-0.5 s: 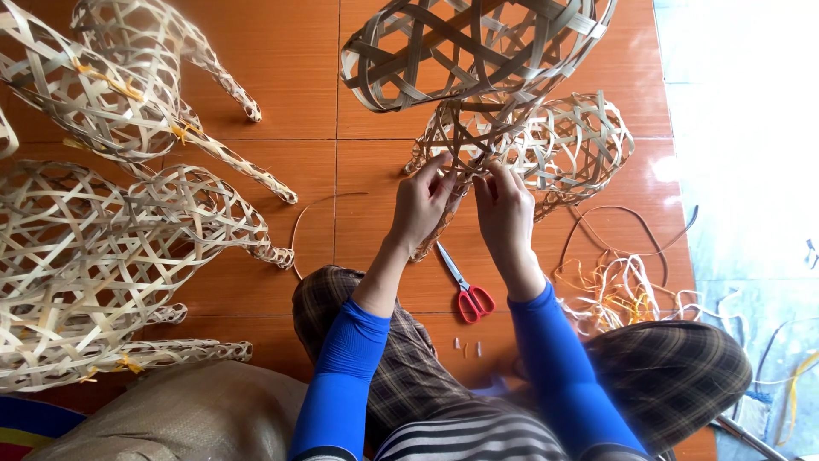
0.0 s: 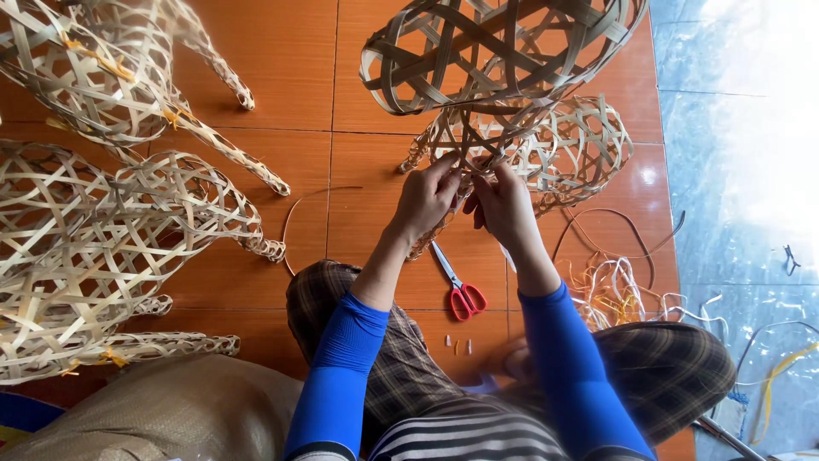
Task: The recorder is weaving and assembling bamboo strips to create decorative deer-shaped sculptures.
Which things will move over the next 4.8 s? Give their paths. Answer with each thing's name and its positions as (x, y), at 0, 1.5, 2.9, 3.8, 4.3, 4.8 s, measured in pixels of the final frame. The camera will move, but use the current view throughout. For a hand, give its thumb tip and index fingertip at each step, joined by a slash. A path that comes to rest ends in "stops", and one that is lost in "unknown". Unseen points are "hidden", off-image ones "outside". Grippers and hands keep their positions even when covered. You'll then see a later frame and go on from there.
woven bamboo deer frame: (509, 105) (512, 112) (515, 108) (519, 123) (517, 121) (505, 118)
left hand: (460, 171)/(467, 156) (468, 171)/(468, 184) (469, 157)/(477, 168) (485, 180)/(480, 174) (480, 179)/(480, 176) (474, 189)/(470, 188)
right hand: (475, 177)/(470, 169) (478, 183)/(491, 183) (482, 165)/(487, 165) (496, 193)/(497, 182) (490, 199)/(498, 197) (492, 188)/(494, 193)

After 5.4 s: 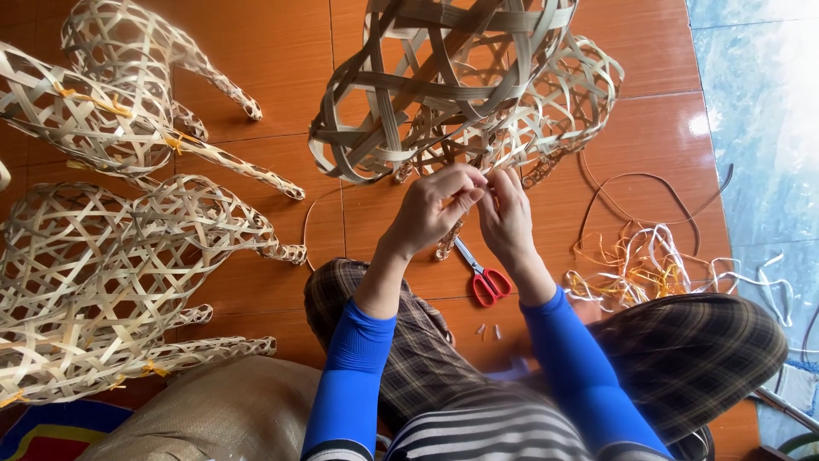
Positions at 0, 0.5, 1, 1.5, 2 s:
woven bamboo deer frame: (484, 102) (477, 99) (471, 102) (466, 102) (476, 102)
left hand: (481, 192)/(471, 195) (474, 187)/(467, 183) (469, 196)/(463, 186) (466, 193)/(464, 190) (445, 186)/(439, 195)
right hand: (479, 185)/(486, 189) (478, 200)/(482, 209) (474, 187)/(469, 177) (467, 196)/(472, 186) (473, 183)/(479, 184)

